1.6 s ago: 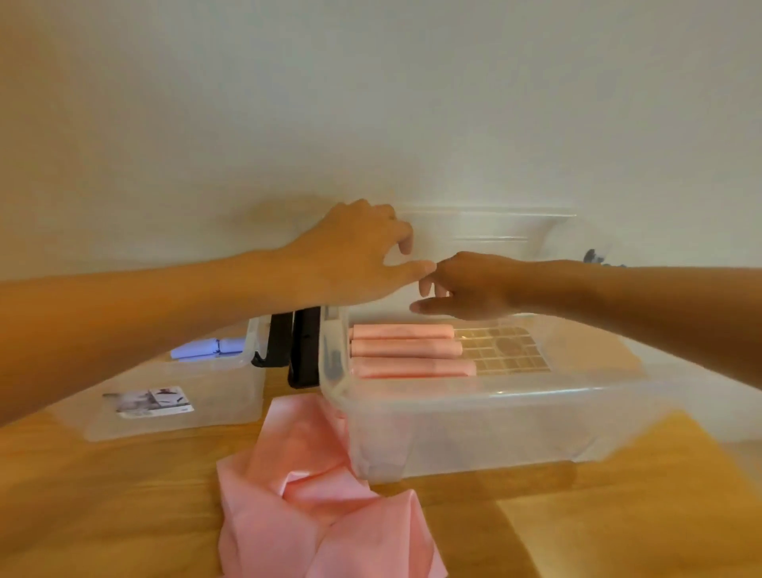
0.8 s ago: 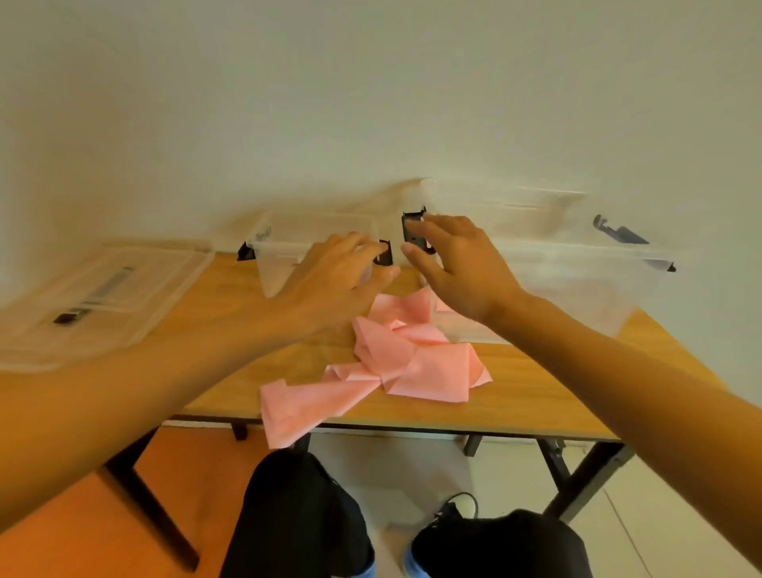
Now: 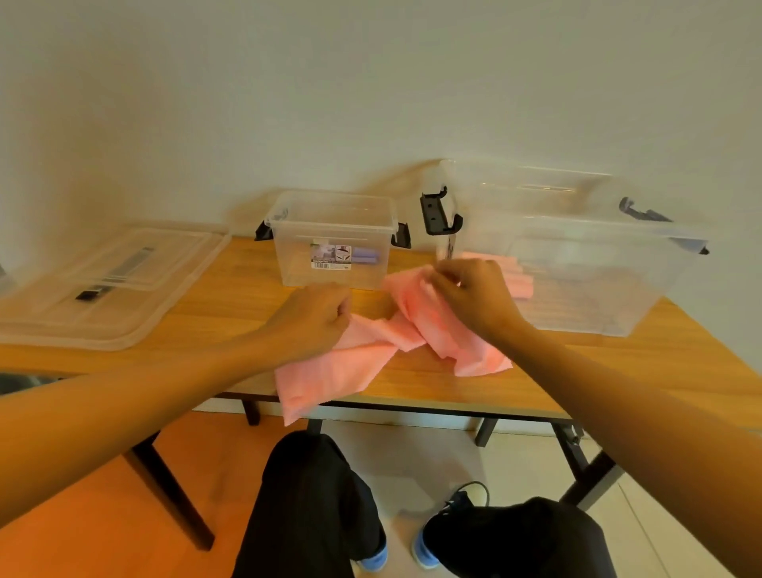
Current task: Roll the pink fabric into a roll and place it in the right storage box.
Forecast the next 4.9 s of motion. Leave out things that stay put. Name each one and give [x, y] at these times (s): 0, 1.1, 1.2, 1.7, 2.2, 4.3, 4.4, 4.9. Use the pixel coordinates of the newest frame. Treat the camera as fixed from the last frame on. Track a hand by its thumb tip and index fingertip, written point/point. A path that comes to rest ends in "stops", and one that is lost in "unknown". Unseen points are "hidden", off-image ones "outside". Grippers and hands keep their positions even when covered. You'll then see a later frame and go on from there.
long pink fabric strip: [405, 328] [465, 220] [485, 190] [509, 138] [486, 229] [457, 222] [455, 238] [465, 249]
left hand: [347, 312]/[345, 319] [396, 87]/[399, 80] [422, 34]/[428, 23] outside [492, 94]/[495, 93] [419, 131]/[422, 87] [421, 152]/[433, 87] [466, 172]/[505, 100]
right hand: [428, 271]/[423, 283] [564, 38]/[545, 70] outside outside [573, 135]/[560, 161] [577, 22]/[567, 33] [605, 6]/[595, 12] [569, 141]/[563, 142]

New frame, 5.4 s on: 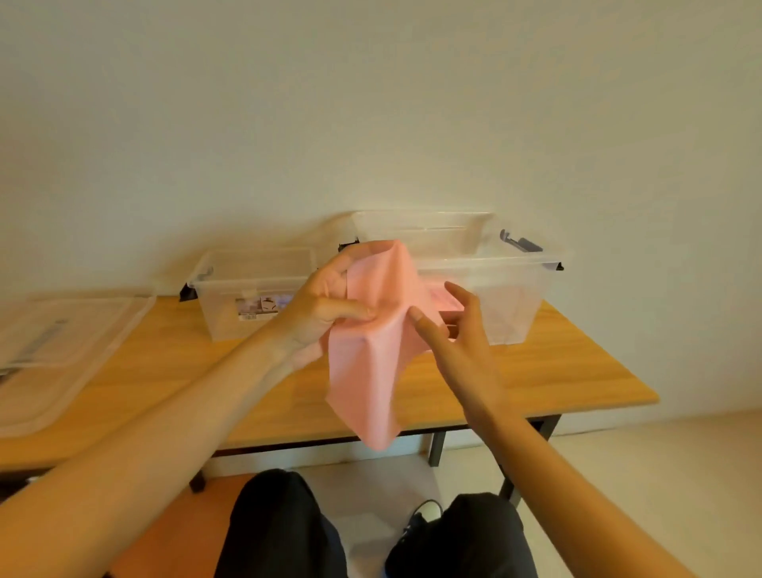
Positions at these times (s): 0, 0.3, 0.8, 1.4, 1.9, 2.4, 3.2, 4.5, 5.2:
long pink fabric strip: [381, 334] [378, 368] [387, 386] [432, 139] [417, 127] [397, 321] [405, 378] [407, 370] [404, 366]
left hand: [381, 319]/[393, 251] [365, 350]/[373, 286] [376, 426]/[369, 359] outside outside [366, 327]/[371, 281] [382, 493]/[391, 423] [378, 466]/[374, 459] [370, 454]/[360, 443]
right hand: [412, 312]/[442, 279] [412, 359]/[435, 316] [440, 373]/[439, 361] outside outside [438, 298]/[428, 277] [462, 426]/[442, 429] [464, 454]/[458, 463] [463, 453]/[471, 455]

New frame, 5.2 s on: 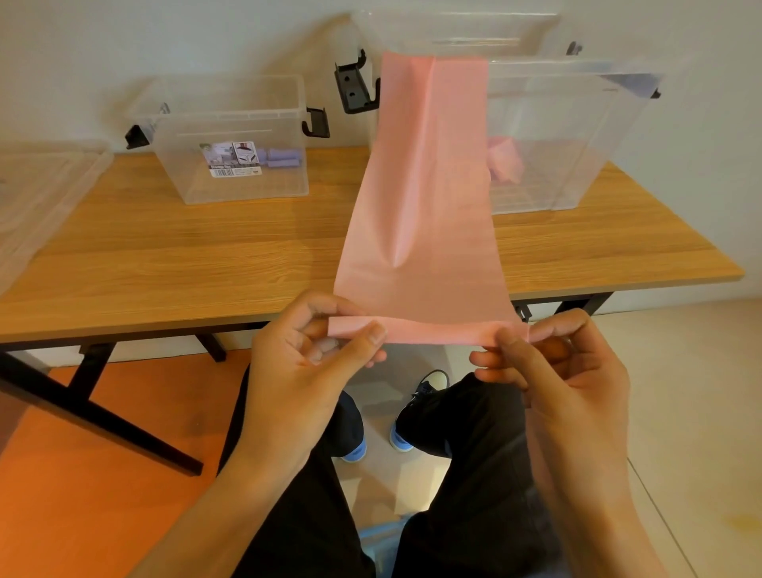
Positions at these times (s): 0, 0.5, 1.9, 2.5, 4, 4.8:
long pink fabric strip: [429, 214] [426, 212] [424, 204] [433, 201] [440, 196] [434, 200]
left hand: [379, 332]/[365, 319] [376, 327]/[381, 316] [376, 317]/[385, 309] [382, 313]/[391, 311] [400, 294]/[397, 307] [390, 309]/[399, 302]
right hand: [509, 333]/[518, 336] [510, 330]/[495, 314] [496, 301]/[511, 300] [489, 338]/[492, 310] [504, 297]/[500, 313] [494, 306]/[491, 297]

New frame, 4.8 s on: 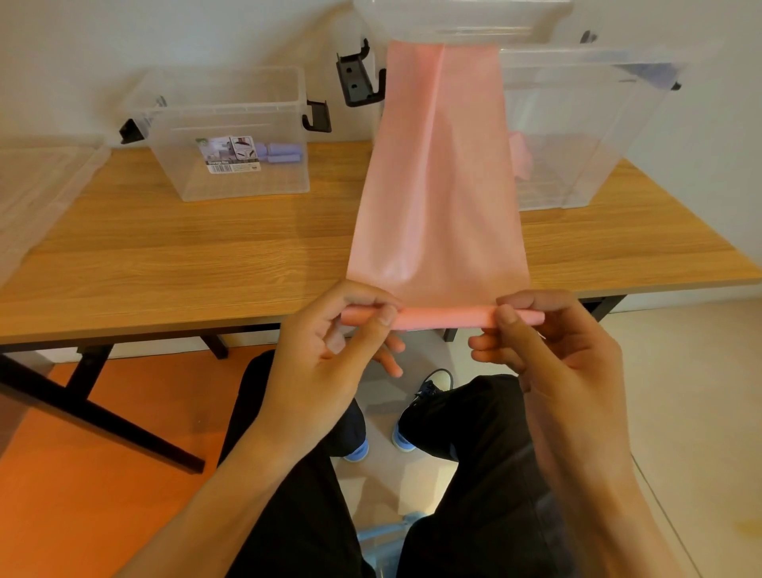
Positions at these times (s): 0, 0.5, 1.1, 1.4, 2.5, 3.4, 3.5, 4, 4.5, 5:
long pink fabric strip: [441, 200] [443, 193] [440, 194] [443, 192] [444, 193] [443, 186] [444, 185] [441, 185] stops
left hand: [393, 316]/[402, 308] [397, 300]/[398, 312] [397, 291]/[403, 288] [400, 274]/[399, 295] [410, 289]/[410, 276] [413, 278]/[413, 272] [417, 281]/[417, 262] [414, 271]/[416, 251] [412, 272]/[410, 258] [411, 262]/[410, 251]
right hand: [503, 314]/[500, 303] [517, 303]/[506, 311] [521, 290]/[501, 302] [519, 279]/[517, 295] [494, 287]/[491, 282] [493, 275]/[494, 272] [494, 276]/[499, 265] [485, 273]/[483, 263] [481, 269]/[483, 258] [479, 270]/[479, 253]

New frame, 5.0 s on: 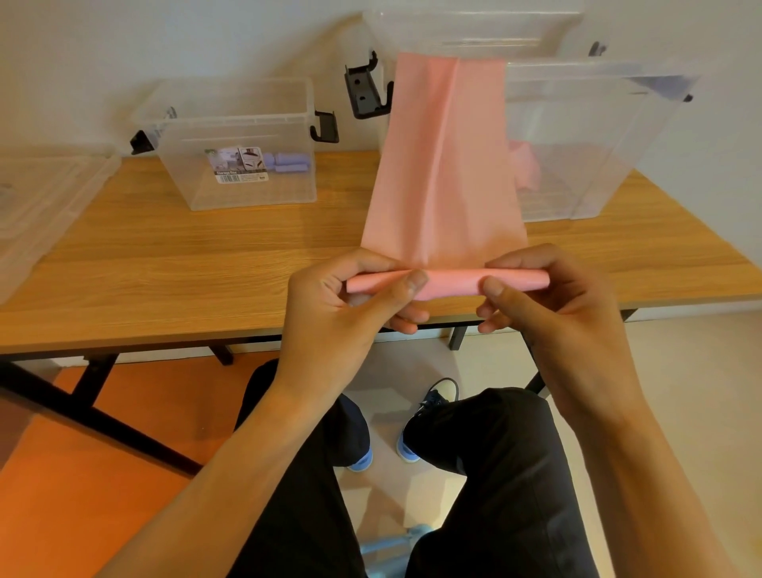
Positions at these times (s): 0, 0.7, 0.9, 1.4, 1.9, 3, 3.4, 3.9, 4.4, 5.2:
long pink fabric strip: [446, 198] [450, 201] [450, 202] [461, 211] [462, 211] [446, 207] [463, 210] [458, 208] [453, 208] [460, 210]
left hand: [419, 278]/[418, 266] [428, 291]/[424, 258] [427, 284]/[428, 265] [434, 297]/[433, 277] [434, 302]/[432, 275] [427, 296]/[417, 276] [437, 299]/[429, 262] [431, 284]/[424, 257] [427, 280]/[424, 259] [447, 286]/[441, 250]
right hand: [488, 286]/[488, 268] [501, 279]/[494, 276] [502, 275]/[491, 261] [519, 278]/[507, 288] [516, 279]/[507, 283] [509, 282]/[505, 250] [519, 276]/[515, 275] [508, 278]/[503, 272] [497, 275]/[496, 266] [509, 263]/[499, 273]

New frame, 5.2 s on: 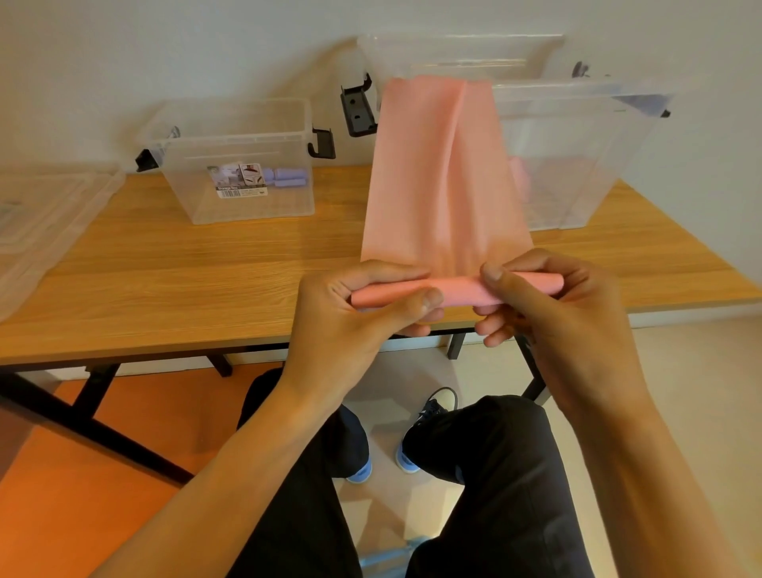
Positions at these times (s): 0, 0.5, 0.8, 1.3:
left hand: [436, 293]/[431, 260] [438, 294]/[430, 264] [435, 293]/[434, 279] [434, 290]/[432, 274]
right hand: [493, 270]/[485, 280] [491, 276]/[488, 270] [506, 270]/[493, 262] [491, 277]/[484, 267]

